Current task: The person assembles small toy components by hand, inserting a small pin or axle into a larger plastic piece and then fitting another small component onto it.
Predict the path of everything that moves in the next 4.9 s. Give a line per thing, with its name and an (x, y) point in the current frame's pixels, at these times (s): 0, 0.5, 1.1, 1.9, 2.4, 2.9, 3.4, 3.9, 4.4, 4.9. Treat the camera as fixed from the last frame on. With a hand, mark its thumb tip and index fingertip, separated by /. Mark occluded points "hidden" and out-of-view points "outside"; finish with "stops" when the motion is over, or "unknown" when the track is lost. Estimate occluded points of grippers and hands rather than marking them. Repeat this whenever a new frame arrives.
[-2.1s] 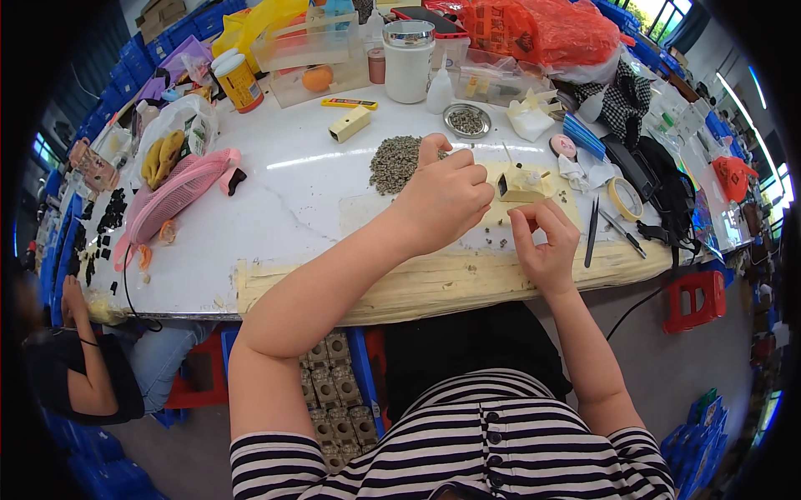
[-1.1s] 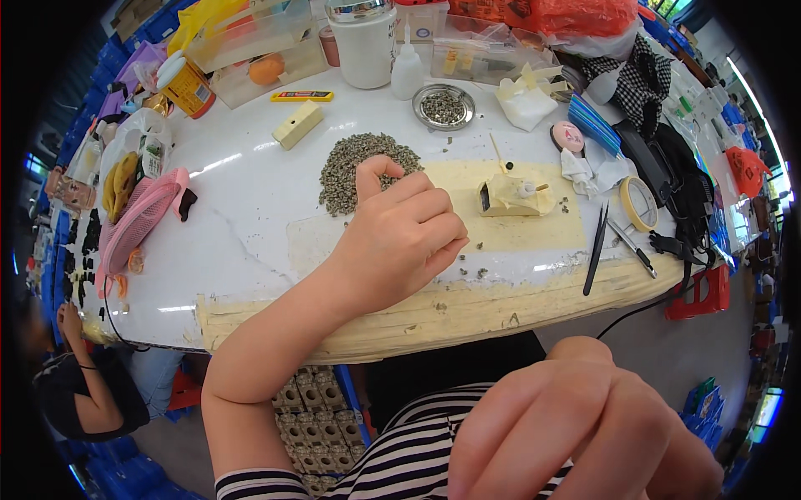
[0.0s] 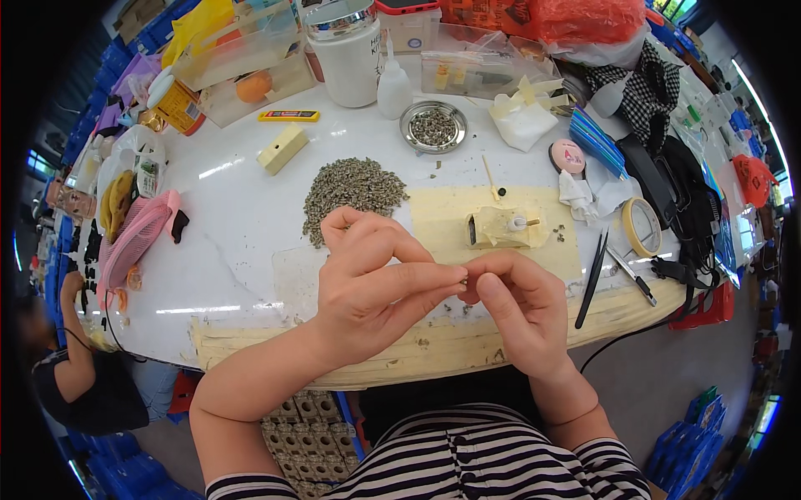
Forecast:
small grey plastic toy piece: (464, 280) (469, 287) (473, 294) (472, 294) (474, 297) (478, 305) (475, 299) (476, 299) (476, 305) (473, 296)
left hand: (446, 288)/(455, 275) (448, 297)/(458, 281) (450, 308)/(462, 290) (450, 305)/(458, 293) (451, 307)/(460, 294) (455, 313)/(465, 295) (453, 310)/(460, 296) stops
right hand: (476, 281)/(464, 275) (470, 299)/(476, 284) (474, 308)/(479, 291) (473, 311)/(477, 289) (472, 313)/(479, 296) (469, 307)/(473, 292) (470, 310)/(478, 292) (472, 312)/(480, 297) (465, 308)/(472, 293) (472, 308)/(479, 291)

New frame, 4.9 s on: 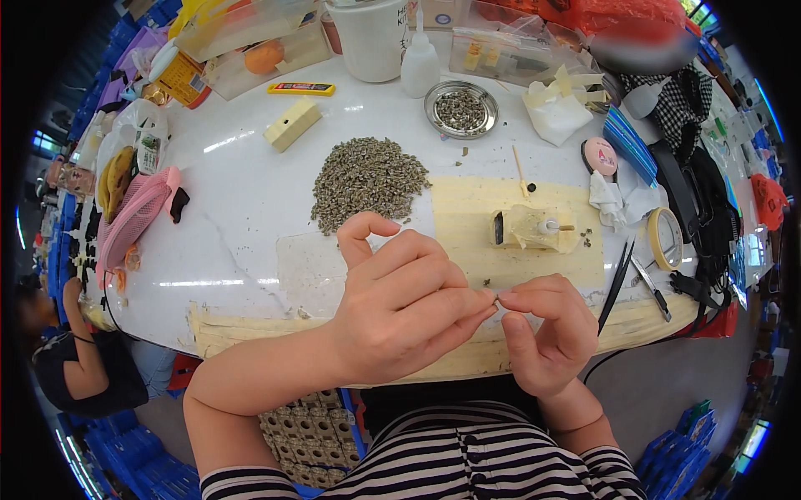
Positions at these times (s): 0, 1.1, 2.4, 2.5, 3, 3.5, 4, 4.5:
small grey plastic toy piece: (496, 301) (493, 302) (487, 298) (485, 295) (483, 283) (485, 286) (485, 287) hidden
needle applicator with yellowish handle: (566, 227) (566, 227) (566, 227) (566, 227) (565, 228) (567, 280) (550, 281) (546, 280)
left hand: (468, 311)/(481, 299) (468, 309)/(481, 298) (466, 304)/(480, 292) (464, 300)/(477, 287) (465, 293)/(470, 282) stops
right hand: (492, 314)/(503, 297) (493, 304)/(494, 294) (544, 279)/(547, 270) (576, 252)/(586, 238) (567, 234)/(577, 224) (569, 280)/(566, 266) (557, 280)/(552, 271) (553, 279)/(548, 272)

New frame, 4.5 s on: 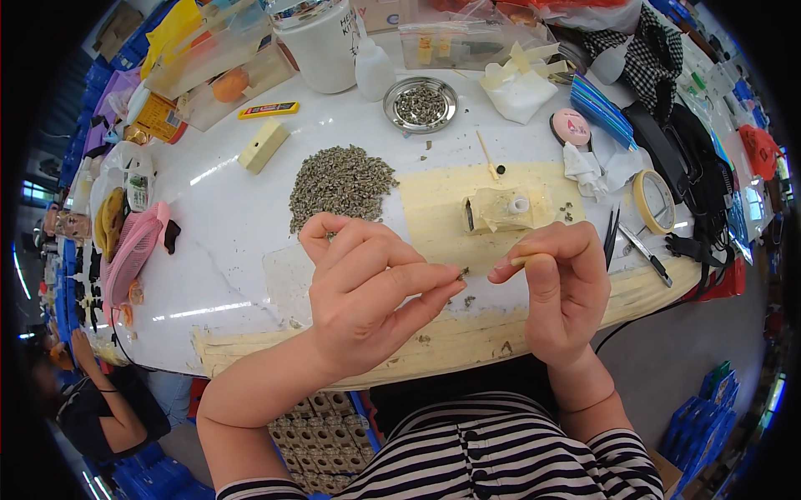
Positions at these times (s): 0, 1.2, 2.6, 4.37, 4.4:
small grey plastic toy piece: hidden (460, 276) (479, 289) stops
needle applicator with yellowish handle: (517, 260) (516, 195) stops
right hand: (526, 259)/(521, 251) (533, 231)/(539, 212) (476, 296)/(478, 278) (469, 302)/(472, 282) (470, 301)/(474, 282)

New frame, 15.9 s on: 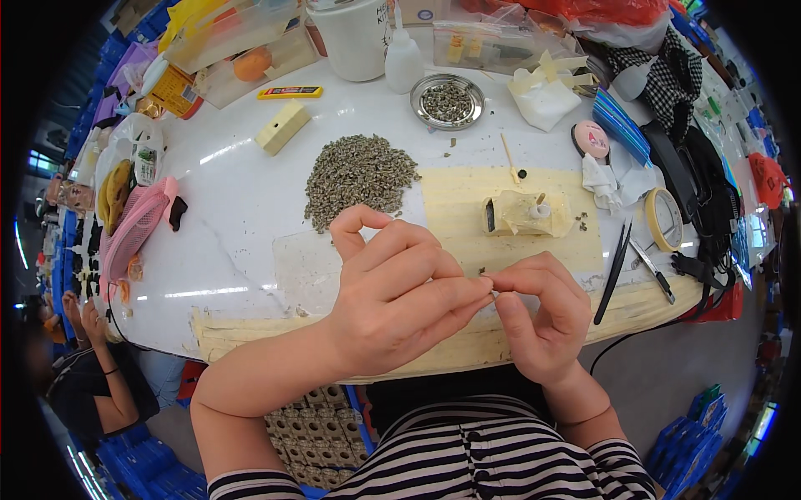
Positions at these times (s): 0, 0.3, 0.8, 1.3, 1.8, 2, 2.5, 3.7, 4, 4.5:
small grey plastic toy piece: (492, 292) (491, 289) (486, 282) (483, 280) (473, 269) (470, 262) (472, 266) (477, 272) stops
needle applicator with yellowish handle: (541, 199) (541, 199) (541, 199) (541, 199) (541, 199) (539, 195) (575, 225) (536, 259) (536, 260) (575, 205)
left hand: (464, 300)/(480, 284) (463, 299)/(480, 282) (464, 290)/(476, 277) (460, 287)/(473, 274) (452, 275)/(461, 267) (450, 268)/(458, 263) (450, 271)/(460, 265) (454, 281)/(463, 270) stops
right hand: (488, 296)/(491, 279) (492, 293)/(493, 276) (499, 295)/(500, 279) (493, 290)/(492, 273) (554, 201)/(563, 187) (545, 205)/(555, 197) (569, 227)/(579, 225) (535, 264)/(528, 248) (534, 263)/(528, 247) (575, 205)/(584, 202)

